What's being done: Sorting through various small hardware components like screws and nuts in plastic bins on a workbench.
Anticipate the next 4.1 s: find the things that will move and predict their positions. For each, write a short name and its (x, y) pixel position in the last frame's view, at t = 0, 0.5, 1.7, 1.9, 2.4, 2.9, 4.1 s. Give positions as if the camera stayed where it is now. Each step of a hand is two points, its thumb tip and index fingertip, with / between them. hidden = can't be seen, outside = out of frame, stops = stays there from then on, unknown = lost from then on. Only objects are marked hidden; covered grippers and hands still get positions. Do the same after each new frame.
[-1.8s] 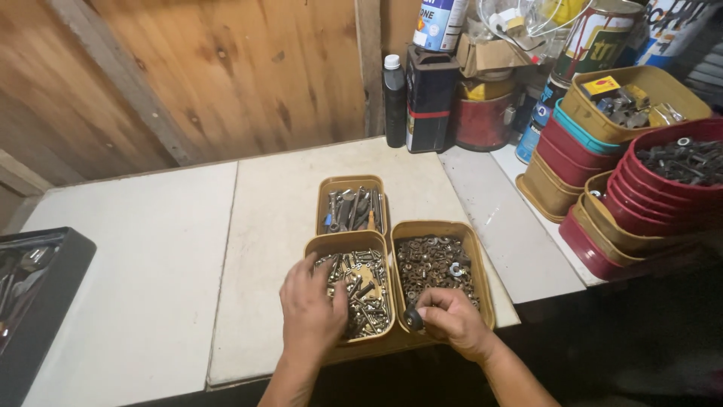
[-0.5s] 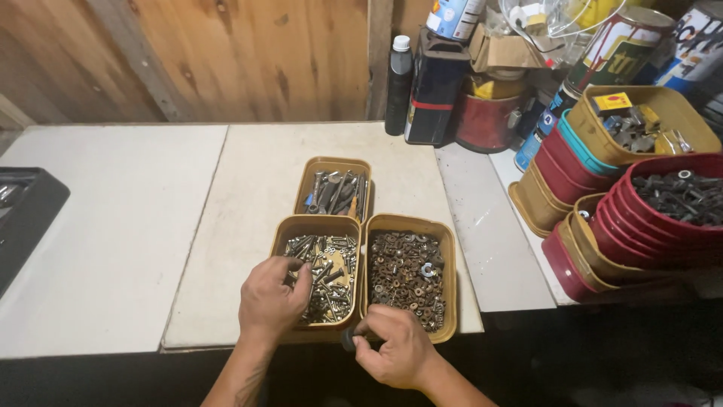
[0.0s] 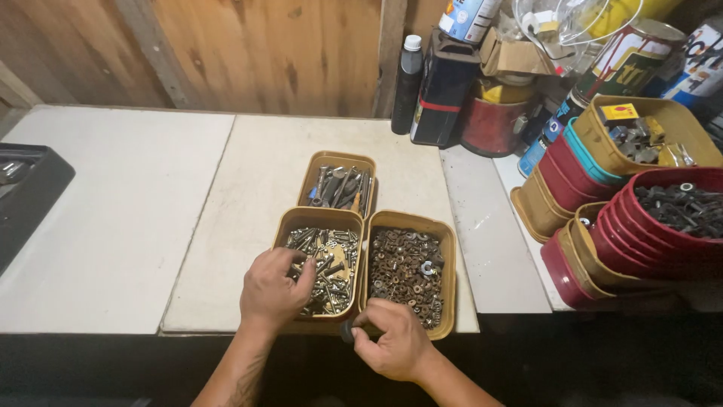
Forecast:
black round knob with metal shaft: (348, 331) (349, 331) (441, 284) (456, 300) (462, 306) (411, 272) (402, 287)
left hand: (312, 262)/(305, 261) (314, 264)/(302, 274) (398, 282)/(411, 281) (427, 280)/(417, 280) (403, 263)/(409, 266) (384, 281)/(387, 264) (396, 300)/(395, 268)
right hand: (356, 332)/(363, 334) (356, 330)/(362, 330) (453, 291)/(445, 295) (467, 305)/(459, 311) (472, 313)/(461, 316) (420, 278)/(416, 279) (413, 287)/(405, 286)

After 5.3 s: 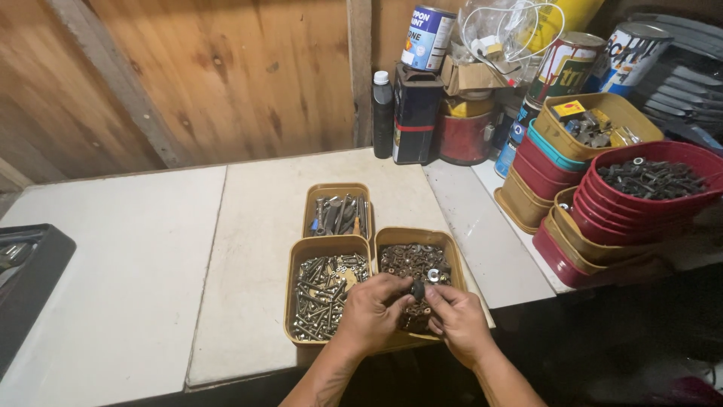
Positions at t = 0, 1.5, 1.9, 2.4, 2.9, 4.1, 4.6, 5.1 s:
black round knob with metal shaft: (418, 291) (417, 296) (414, 299) (423, 307) (419, 302) stops
left hand: (413, 299)/(413, 281) (412, 300)/(412, 286) (410, 299)/(411, 287) (411, 308)/(419, 289) (409, 298)/(411, 285) (401, 290)/(400, 288) (405, 295)/(404, 287) (409, 298)/(406, 289)
right hand: (425, 291)/(416, 294) (419, 294)/(420, 302) (416, 296)/(407, 300) (417, 288)/(418, 304) stops

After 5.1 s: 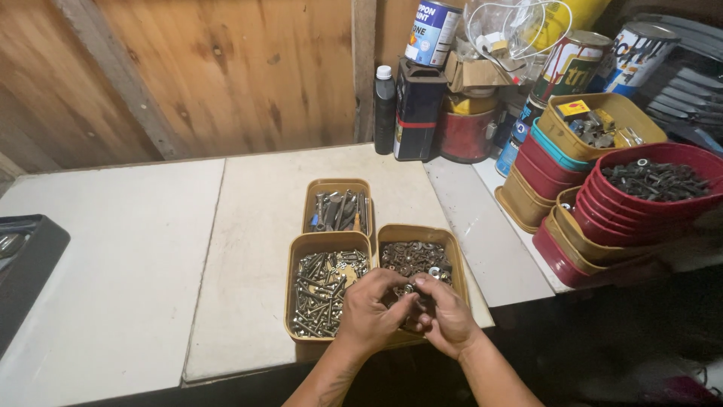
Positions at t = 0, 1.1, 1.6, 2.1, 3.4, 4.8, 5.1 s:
left hand: (412, 293)/(409, 285) (416, 299)/(407, 290) (411, 293)/(409, 281) (345, 262)/(341, 247) (337, 246)/(341, 239) (345, 270)/(348, 255) (350, 257)/(350, 254)

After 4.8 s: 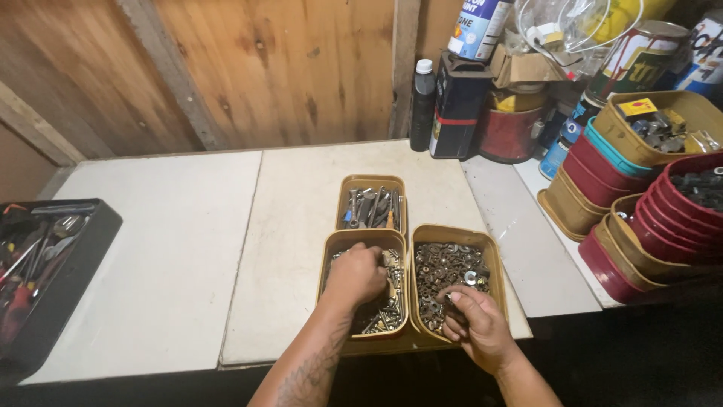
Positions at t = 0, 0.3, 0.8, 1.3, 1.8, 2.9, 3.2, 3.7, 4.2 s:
black round knob with metal shaft: (450, 305) (451, 305) (461, 304) (466, 301) (462, 298) (463, 301) (460, 304) (462, 303) (456, 306)
left hand: (379, 270)/(382, 255) (384, 257)/(384, 254) (387, 253)/(387, 260) (392, 257)/(387, 258) (445, 286)/(449, 288) (458, 301)/(458, 285) (456, 302)/(454, 290) (456, 304)/(458, 289) (446, 312)/(448, 308)
right hand: (451, 295)/(438, 300) (451, 294)/(439, 300) (459, 290)/(445, 304) (463, 285)/(449, 299) (460, 285)/(463, 300) (461, 285)/(462, 302) (457, 288)/(457, 294) (459, 289)/(462, 299) (462, 293)/(445, 296)

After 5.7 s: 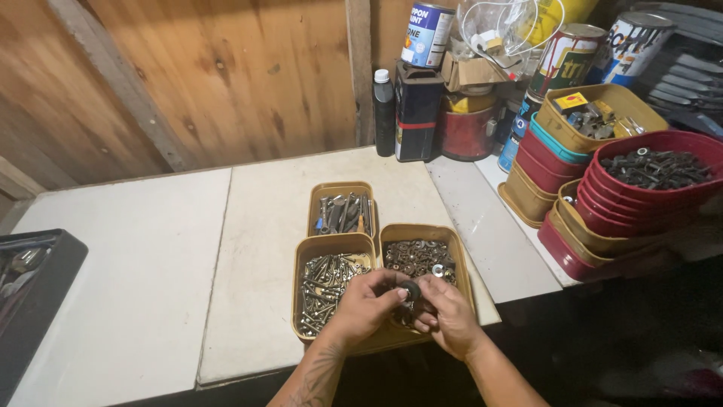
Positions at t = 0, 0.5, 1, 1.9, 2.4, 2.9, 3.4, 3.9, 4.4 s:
black round knob with metal shaft: (409, 293) (415, 285) (415, 288) (417, 289) (409, 288) (397, 278) (397, 279) (404, 284) (404, 286)
left hand: (405, 292)/(410, 284) (413, 300)/(408, 276) (413, 299)/(408, 286) (415, 301)/(410, 288) (411, 299)/(404, 289) (399, 289)/(391, 279) (402, 292)/(393, 279) (408, 295)/(399, 283) (406, 297)/(399, 284)
right hand: (422, 281)/(415, 288) (425, 284)/(418, 285) (422, 286)/(418, 290) (422, 286)/(420, 298) (421, 287)/(418, 299) (418, 283)/(408, 275) (413, 288)/(405, 288) (417, 287)/(407, 281) (413, 290)/(402, 291)

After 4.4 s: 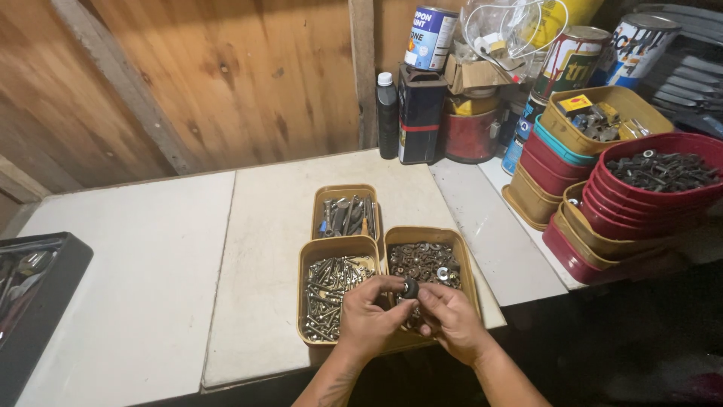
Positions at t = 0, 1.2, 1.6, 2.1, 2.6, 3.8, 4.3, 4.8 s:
black round knob with metal shaft: (409, 289) (447, 314) (453, 334) (454, 336) (455, 337) (417, 286) (415, 292) (416, 295)
left hand: (411, 301)/(404, 287) (398, 286)/(399, 293) (402, 288)/(402, 294) (399, 296)/(402, 302) (439, 365)/(444, 341) (393, 287)/(398, 280) (414, 305)/(411, 280) (412, 307)/(413, 291)
right hand: (418, 293)/(407, 295) (449, 302)/(451, 321) (451, 314)/(457, 341) (460, 311)/(449, 341) (465, 313)/(453, 343) (423, 284)/(422, 299) stops

